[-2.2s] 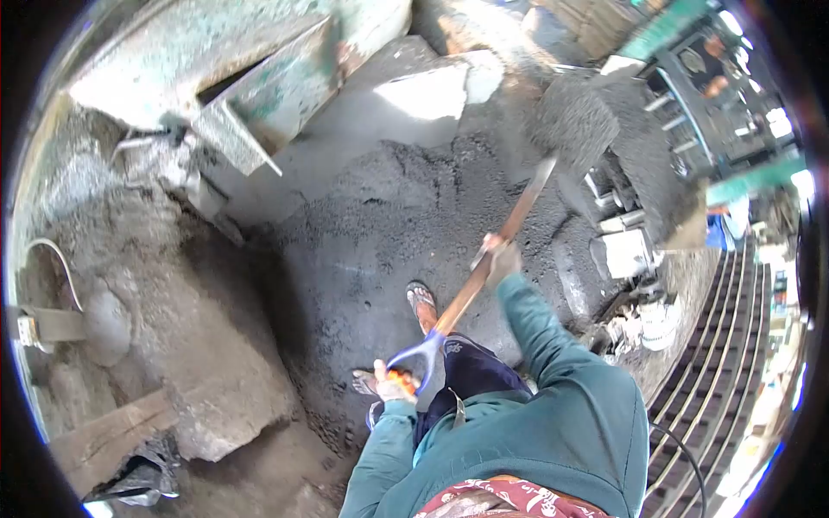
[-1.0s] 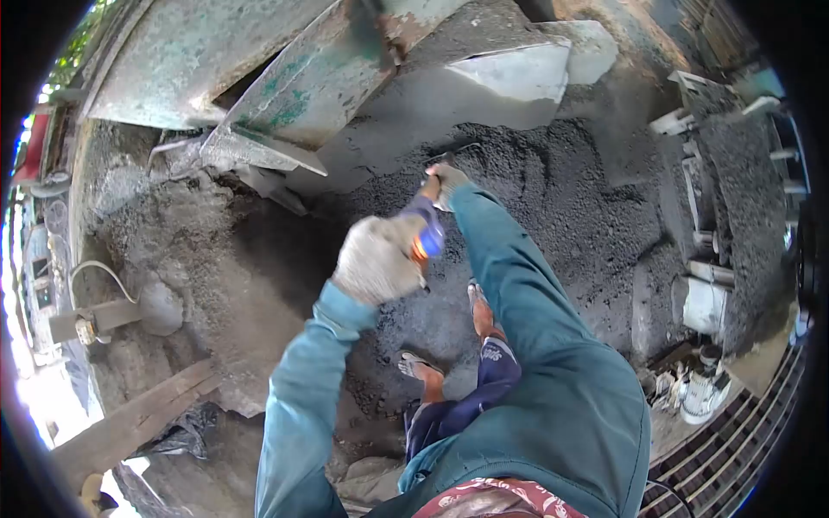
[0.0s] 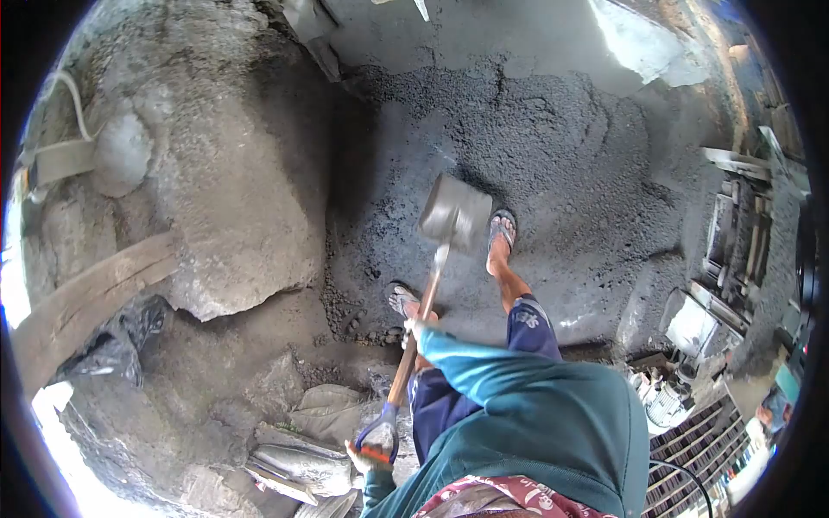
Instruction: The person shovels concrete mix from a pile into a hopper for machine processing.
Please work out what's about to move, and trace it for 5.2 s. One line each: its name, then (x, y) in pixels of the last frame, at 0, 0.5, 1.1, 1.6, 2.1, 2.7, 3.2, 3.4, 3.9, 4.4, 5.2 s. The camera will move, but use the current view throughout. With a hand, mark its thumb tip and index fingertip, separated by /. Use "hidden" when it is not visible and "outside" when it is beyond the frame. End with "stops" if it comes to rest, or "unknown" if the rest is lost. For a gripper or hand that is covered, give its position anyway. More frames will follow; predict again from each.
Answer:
wooden shovel with blue and orange D-grip: (424, 315) (482, 229) (649, 252) hidden (755, 322) (611, 366) (679, 330) (681, 285) (704, 219) (698, 224) (711, 230)
left hand: (344, 438)/(364, 445) (401, 327)/(419, 336) (386, 338)/(419, 354) (725, 426)/(738, 408) (608, 368)/(609, 338) (617, 284)/(613, 287) (685, 284)/(680, 286) (679, 285)/(675, 281) (692, 213)/(691, 208) (687, 214)/(686, 211) (698, 218)/(697, 214)
right hand: (410, 300)/(411, 304) (472, 216)/(473, 218) (650, 237)/(647, 235) unknown

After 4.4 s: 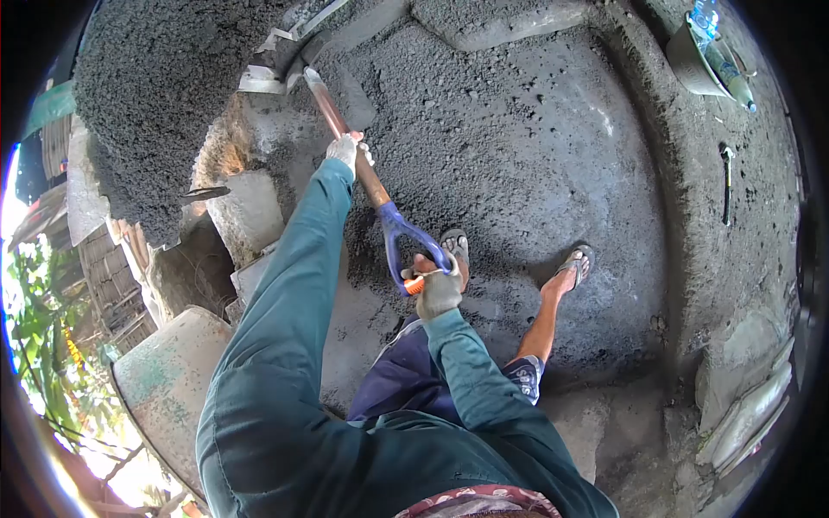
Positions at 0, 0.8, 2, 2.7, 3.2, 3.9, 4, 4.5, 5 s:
wooden shovel with blue and orange D-grip: (351, 148) (332, 132) (519, 283) (529, 308) hidden (690, 315) (674, 211) hidden hidden
left hand: (361, 134)/(359, 137) (345, 120)/(342, 124) (525, 258)/(521, 263) (455, 485)/(442, 476) unknown
right hand: (422, 256)/(430, 253) (398, 242)/(408, 235) (645, 392)/(650, 384) (715, 448)/(714, 442) outside (698, 490)/(701, 477) (689, 497)/(695, 482) unknown

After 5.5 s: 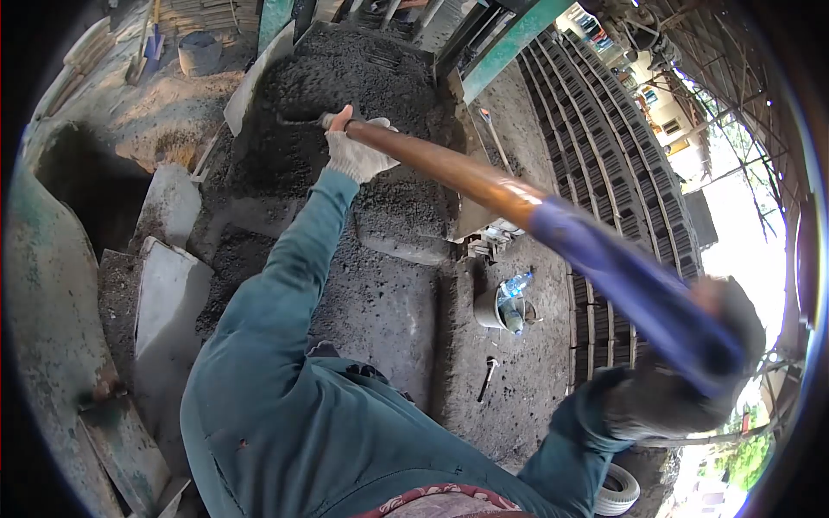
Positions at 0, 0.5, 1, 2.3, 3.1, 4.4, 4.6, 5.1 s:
wooden shovel with blue and orange D-grip: (421, 155) (437, 214) (349, 411) outside outside (233, 487) (235, 463) (246, 508)
left hand: (347, 111)/(384, 125) (434, 167)/(429, 176) (339, 406)/(343, 411) outside (251, 514)/(252, 511) (228, 460)/(232, 456) (236, 433)/(243, 428) (236, 484)/(241, 481)
right hand: (702, 304)/(733, 286) (524, 346)/(522, 346) (477, 391)/(478, 393) outside outside (224, 472)/(217, 456) (243, 451)/(234, 438) (233, 477)/(224, 468)

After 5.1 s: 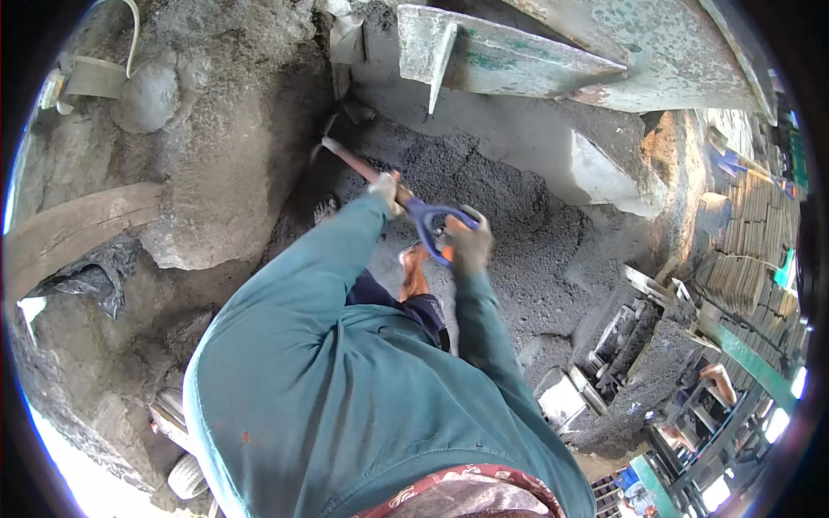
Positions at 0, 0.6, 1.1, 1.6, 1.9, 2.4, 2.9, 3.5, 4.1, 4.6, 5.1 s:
wooden shovel with blue and orange D-grip: (378, 181) (488, 249) (512, 259) (479, 282) (415, 305) (346, 308) (399, 272) (502, 352) (349, 279) (392, 274) (401, 317)
left hand: (403, 176)/(405, 184) (516, 260)/(510, 259) (511, 245)/(507, 246) (407, 295)/(440, 323) (268, 354)/(284, 358) (281, 393)/(294, 398) (316, 335)/(322, 343) (331, 333)/(339, 337) (288, 359)/(303, 368) (292, 328)/(297, 338) (278, 345)/(279, 354)
right hand: (469, 224)/(479, 215) (576, 344)/(584, 334) (589, 351)/(583, 328) (491, 245)/(488, 247) (443, 263)/(445, 263) (345, 299)/(345, 302) (395, 257)/(399, 256) (522, 335)/(526, 330) (344, 264)/(344, 262) (391, 262)/(395, 263) (391, 309)/(394, 308)

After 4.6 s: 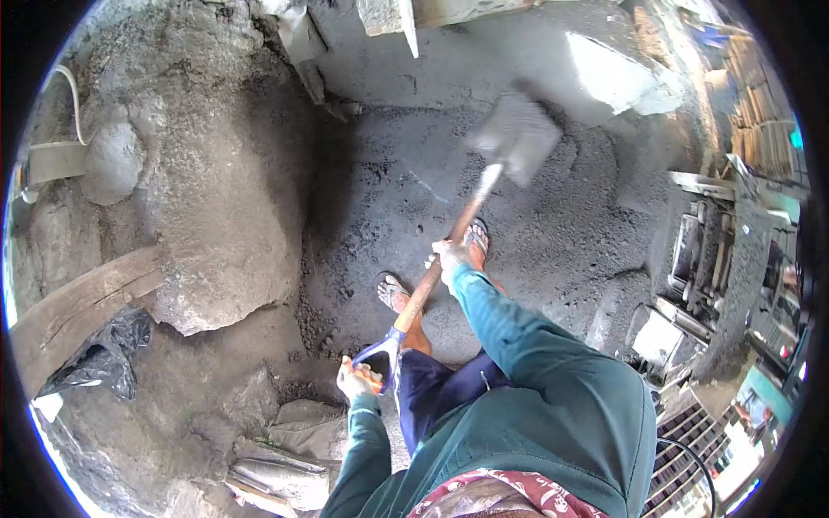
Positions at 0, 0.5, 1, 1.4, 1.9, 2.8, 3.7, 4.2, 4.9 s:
wooden shovel with blue and orange D-grip: (444, 254) (472, 299) (488, 257) (508, 290) (681, 318) (715, 353) (666, 178) (623, 270) (513, 341)
left hand: (348, 356)/(358, 366) (338, 380)/(342, 391) (407, 334)/(410, 335) (401, 366)/(409, 377) (463, 381)/(461, 385) (726, 360)/(727, 335) (651, 182)/(639, 185) (591, 236)/(584, 243) (526, 346)/(523, 349)
right hand: (438, 241)/(442, 241) (457, 295)/(460, 292) (477, 249)/(477, 253) (501, 280)/(504, 276) (693, 324)/(692, 316) (694, 364)/(700, 345) (716, 246)/(715, 247) (645, 408)/(643, 388) (475, 463)/(474, 463)

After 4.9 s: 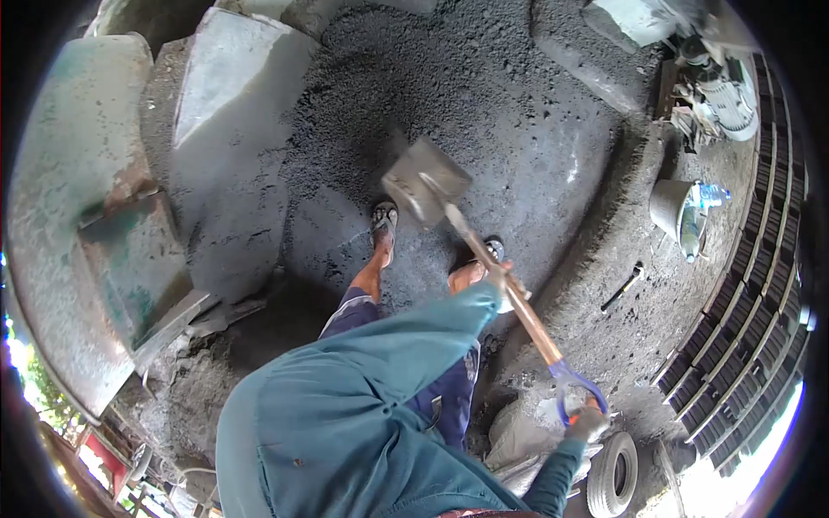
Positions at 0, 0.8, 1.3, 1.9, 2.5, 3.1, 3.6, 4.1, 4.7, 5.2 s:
wooden shovel with blue and orange D-grip: (495, 272) (403, 261) (478, 147) (483, 288) (388, 258) (420, 208) (519, 275) (425, 179) (436, 266) (448, 255)
left hand: (509, 260)/(509, 267) (402, 240)/(405, 245) (552, 184)/(531, 189) (486, 275)/(485, 274) (390, 238)/(393, 244) (466, 229)/(458, 239) (533, 266)/(531, 275) (430, 164)/(428, 168) (474, 271)/(467, 278) (479, 256)/(477, 271)
right hand: (593, 394)/(592, 394) (491, 357)/(492, 357) (523, 341)/(524, 342) (564, 377)/(570, 377) (489, 328)/(494, 324) (526, 328)/(525, 329) (585, 384)/(585, 386) (514, 258)/(520, 254) (516, 371)/(519, 370) (546, 357)/(547, 356)

